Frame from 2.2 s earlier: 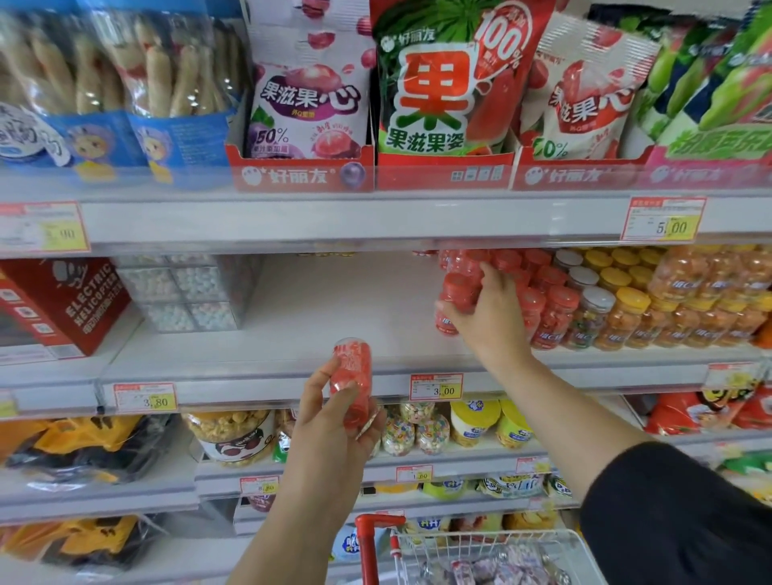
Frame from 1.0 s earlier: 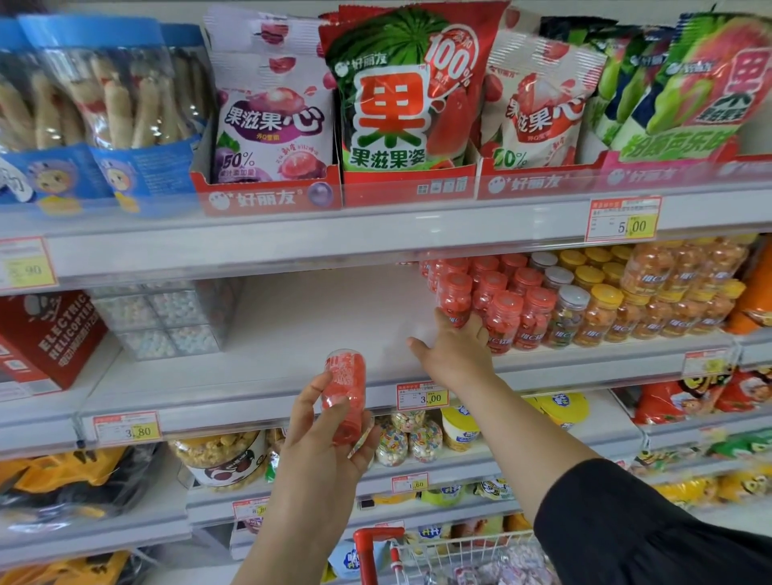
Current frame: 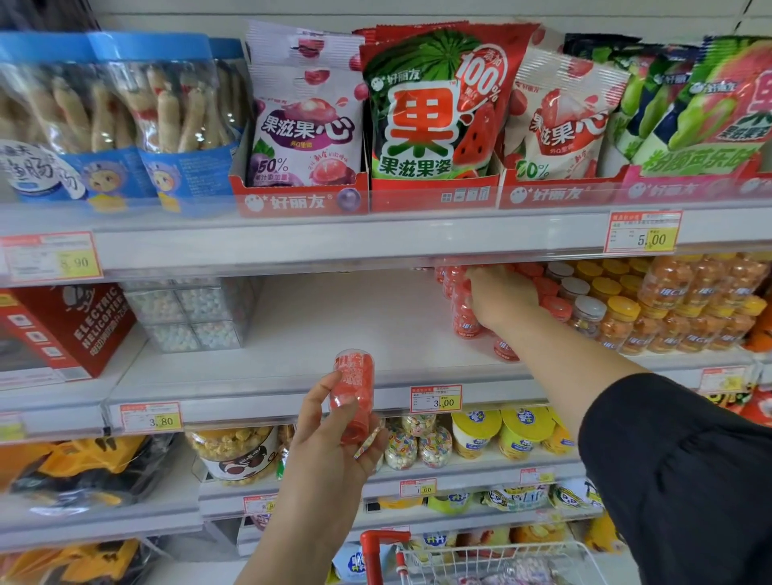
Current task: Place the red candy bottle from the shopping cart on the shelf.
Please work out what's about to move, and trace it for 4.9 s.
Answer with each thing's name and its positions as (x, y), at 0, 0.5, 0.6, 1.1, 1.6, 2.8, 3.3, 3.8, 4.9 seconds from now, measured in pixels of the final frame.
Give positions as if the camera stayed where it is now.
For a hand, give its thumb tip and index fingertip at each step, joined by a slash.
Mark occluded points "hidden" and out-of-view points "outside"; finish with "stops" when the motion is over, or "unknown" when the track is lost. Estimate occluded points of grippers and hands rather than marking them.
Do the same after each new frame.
red candy bottle: (466, 309) (476, 295) stops
red candy bottle: (352, 393) (385, 393) (408, 402) (480, 348) (469, 318) (471, 333) (474, 329) (482, 327) (482, 327)
left hand: (355, 402)/(349, 374) (385, 402)/(385, 372) (402, 400)/(410, 374) (493, 389)/(477, 336) (490, 349)/(460, 306) (486, 353)/(459, 330) (484, 350)/(450, 314) (468, 557)/(474, 534) outside
right hand: (481, 288)/(476, 288) (444, 354)/(423, 313) (433, 423)/(399, 363) (469, 372)/(465, 337) (531, 330)/(526, 293) (536, 349)/(521, 301) (542, 354)/(530, 312) outside outside

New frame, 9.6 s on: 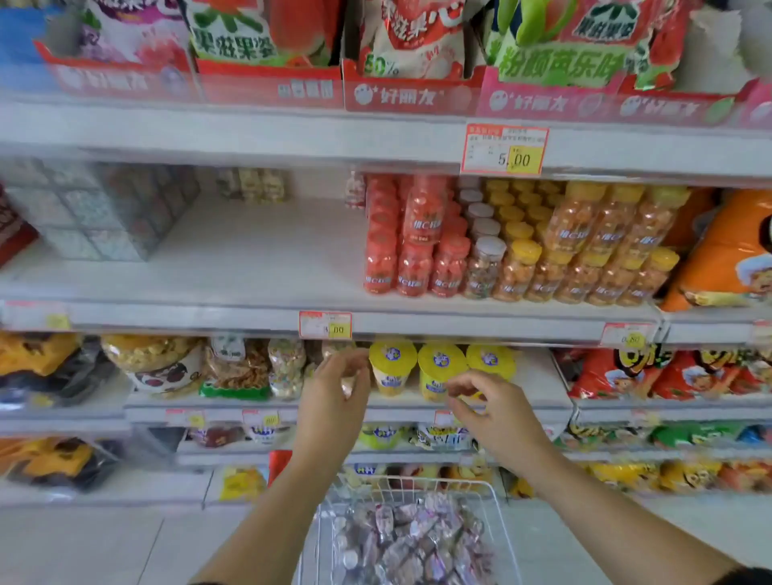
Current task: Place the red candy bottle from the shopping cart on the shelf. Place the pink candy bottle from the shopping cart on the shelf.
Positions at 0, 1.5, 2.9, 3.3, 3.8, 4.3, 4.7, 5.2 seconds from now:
pink candy bottle with silver cap: hidden hidden (230, 584) (210, 577) (88, 484) (239, 273) (299, 238) (295, 224)
pink candy bottle with silver cap: hidden hidden (156, 561) (135, 550) outside (113, 260) (209, 231) (237, 242)
pink candy bottle with silver cap: hidden hidden hidden (166, 577) (69, 464) (161, 294) hidden hidden
wire shopping cart with red handle: (404, 537) outside (159, 577) stops
left hand: (364, 372)/(371, 354) outside (174, 583)/(161, 558) (153, 569)/(153, 545) (52, 456)/(61, 419) (146, 281)/(152, 246) (215, 243)/(227, 217) (227, 246)/(253, 220)
right hand: (447, 406)/(442, 394) outside outside/(266, 582) outside/(245, 566) (165, 498)/(160, 462) (282, 272)/(278, 254) (324, 241)/(319, 224) (307, 280)/(309, 264)

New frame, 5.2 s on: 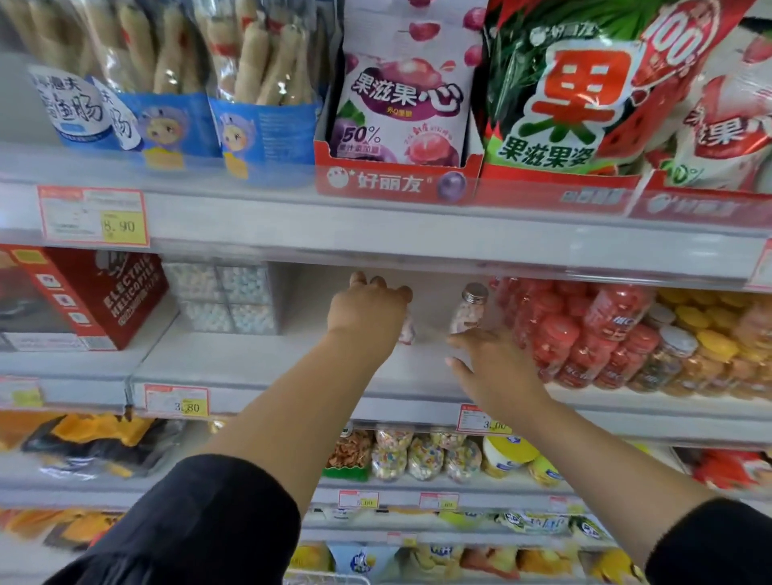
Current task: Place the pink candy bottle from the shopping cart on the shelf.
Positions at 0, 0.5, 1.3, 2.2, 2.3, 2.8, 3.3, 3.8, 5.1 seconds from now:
pink candy bottle with silver cap: (468, 310) (473, 277) (474, 253) stops
pink candy bottle with silver cap: (405, 328) (390, 315) (392, 310) (457, 287) (459, 285) (477, 269) stops
pink candy bottle with silver cap: hidden hidden hidden (369, 311) (368, 311) (368, 312) (370, 318) (441, 330) (474, 312)
left hand: (375, 325)/(397, 295) (380, 306)/(382, 288) (392, 301)/(390, 279) (399, 328)/(369, 279) (398, 328)/(368, 281) (394, 327)/(368, 281) (383, 344)/(378, 307) (446, 355)/(444, 319) (445, 340)/(449, 308)
right hand: (453, 362)/(448, 341) (454, 317)/(459, 306) (430, 322)/(421, 289) (435, 335)/(436, 309) (426, 328)/(427, 302) (442, 308)/(459, 292) (437, 310)/(452, 300) (441, 368)/(433, 332) (451, 359)/(457, 338)

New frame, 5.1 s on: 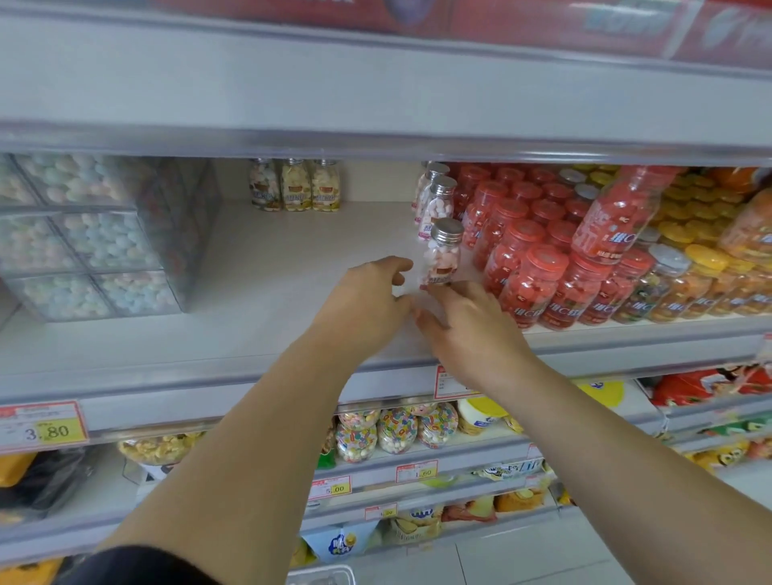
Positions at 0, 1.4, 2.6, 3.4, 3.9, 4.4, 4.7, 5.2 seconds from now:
pink candy bottle with silver cap: (442, 252) (451, 223) stops
pink candy bottle with silver cap: hidden hidden hidden outside outside outside (393, 493) (439, 268)
pink candy bottle with silver cap: hidden hidden hidden outside outside outside outside (332, 330)
left hand: (408, 292)/(408, 254) (458, 255)/(424, 214) (303, 450)/(331, 410) outside outside outside outside/(292, 551) (343, 317)/(327, 278)
right hand: (418, 314)/(422, 288) (438, 351)/(428, 301) (373, 486)/(369, 463) outside outside outside (356, 580)/(389, 509) (423, 306)/(445, 295)

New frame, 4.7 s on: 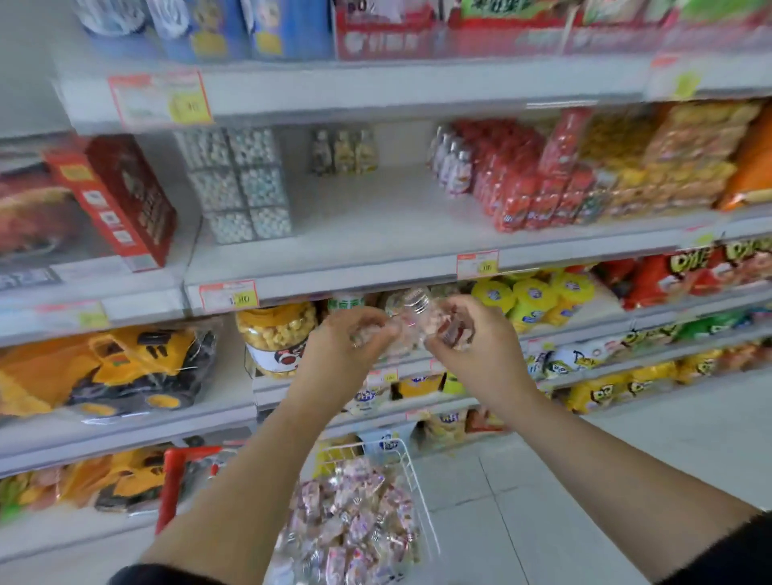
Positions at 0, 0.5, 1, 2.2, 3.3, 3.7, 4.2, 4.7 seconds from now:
pink candy bottle with silver cap: (437, 317) (451, 201) (457, 199) (470, 186) (465, 180) (465, 180) hidden hidden
pink candy bottle with silver cap: (384, 334) (401, 213) (382, 208) (396, 214) (476, 193) (478, 188) hidden hidden
left hand: (397, 329)/(392, 323) (403, 214)/(389, 196) (382, 219)/(379, 182) (399, 233)/(392, 208) (475, 209)/(463, 185) (415, 282)/(424, 266) (347, 487)/(354, 474) (356, 539)/(377, 500)
right hand: (423, 344)/(437, 311) (443, 222)/(457, 214) (447, 215)/(474, 204) (442, 221)/(449, 204) (494, 263)/(479, 253) (460, 350)/(448, 344) (411, 503)/(407, 493) (397, 509)/(396, 483)

